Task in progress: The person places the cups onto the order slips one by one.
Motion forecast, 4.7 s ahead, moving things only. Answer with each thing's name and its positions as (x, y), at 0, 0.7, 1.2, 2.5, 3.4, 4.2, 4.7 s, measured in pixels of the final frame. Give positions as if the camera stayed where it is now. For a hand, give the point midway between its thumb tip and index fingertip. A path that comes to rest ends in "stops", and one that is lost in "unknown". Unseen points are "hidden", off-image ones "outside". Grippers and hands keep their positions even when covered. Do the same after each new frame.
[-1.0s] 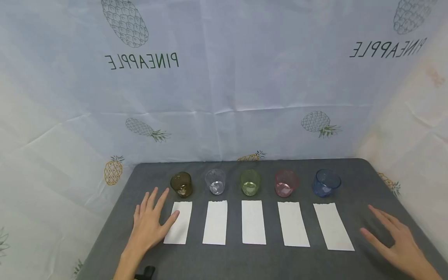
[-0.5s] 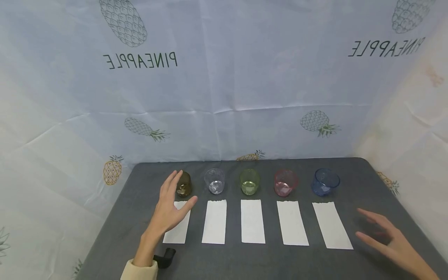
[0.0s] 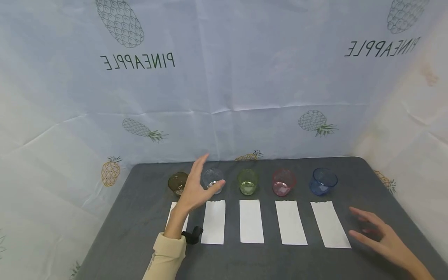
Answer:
blue glass cup: (323, 181) (323, 181) (323, 181) (323, 181) (325, 180) (324, 181) (334, 181)
left hand: (216, 168) (258, 156) (293, 159) (329, 181) (326, 179) (328, 179) (338, 179)
right hand: (356, 222) (345, 224) (343, 225) (337, 228) (335, 230) stops

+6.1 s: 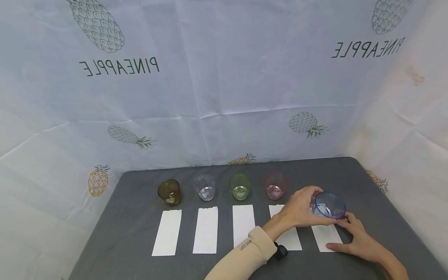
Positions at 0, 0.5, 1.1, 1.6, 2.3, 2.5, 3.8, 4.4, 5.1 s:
blue glass cup: (328, 206) (330, 214) (330, 217) stops
left hand: (332, 209) (333, 218) (334, 220) (334, 221) (334, 218) (334, 212) (293, 180) (285, 181) (282, 184)
right hand: (333, 238) (333, 234) (332, 235) (332, 233) (333, 233) (335, 232) (345, 224) (293, 224) (287, 231)

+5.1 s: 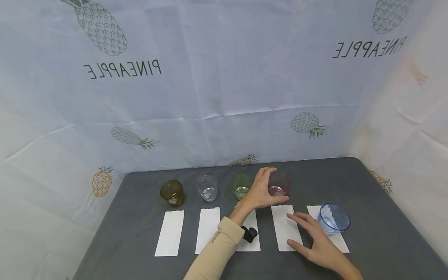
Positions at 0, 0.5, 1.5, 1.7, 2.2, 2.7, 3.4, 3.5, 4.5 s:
pink glass cup: (279, 185) (279, 185) (279, 186) (278, 186) (279, 186) (282, 186) (284, 193) (286, 196) (289, 210)
left hand: (284, 185) (283, 186) (282, 184) (281, 184) (282, 184) (286, 186) (289, 194) (290, 197) (293, 211)

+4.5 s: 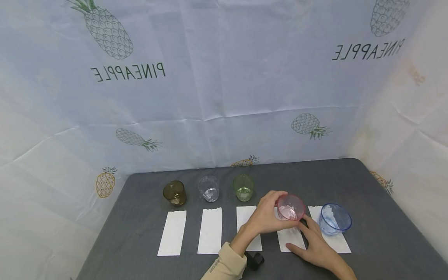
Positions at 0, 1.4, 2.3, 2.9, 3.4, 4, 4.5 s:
pink glass cup: (290, 208) (291, 217) stops
left hand: (295, 210) (296, 221) (297, 220) (296, 220) (296, 220) (276, 196) (249, 181)
right hand: (291, 238) (292, 233) (292, 233) (292, 233) (293, 235) (309, 238) (295, 238)

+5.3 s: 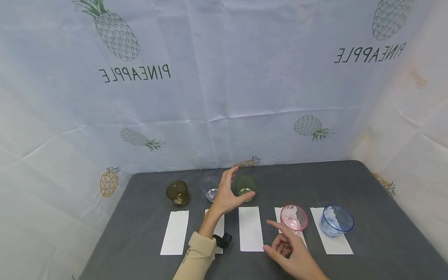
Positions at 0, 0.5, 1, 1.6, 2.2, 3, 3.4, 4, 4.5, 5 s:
green glass cup: (246, 187) (246, 187) (246, 187) (246, 187) (246, 187) (246, 187) (247, 188) (251, 193) (251, 199) (251, 206)
left hand: (246, 181) (248, 183) (249, 186) (248, 187) (247, 187) (247, 186) (248, 187) (253, 193) (253, 199) (253, 206)
right hand: (266, 237) (258, 234) (256, 230) (255, 234) (255, 237) stops

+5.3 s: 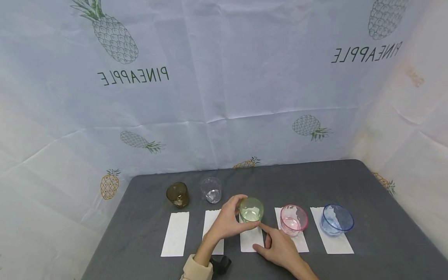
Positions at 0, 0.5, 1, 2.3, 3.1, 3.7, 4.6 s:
left hand: (253, 212) (252, 217) (252, 218) (253, 218) (243, 213) (209, 192) (205, 190)
right hand: (255, 239) (255, 239) (256, 239) (257, 239) (247, 259) (228, 254) (213, 243)

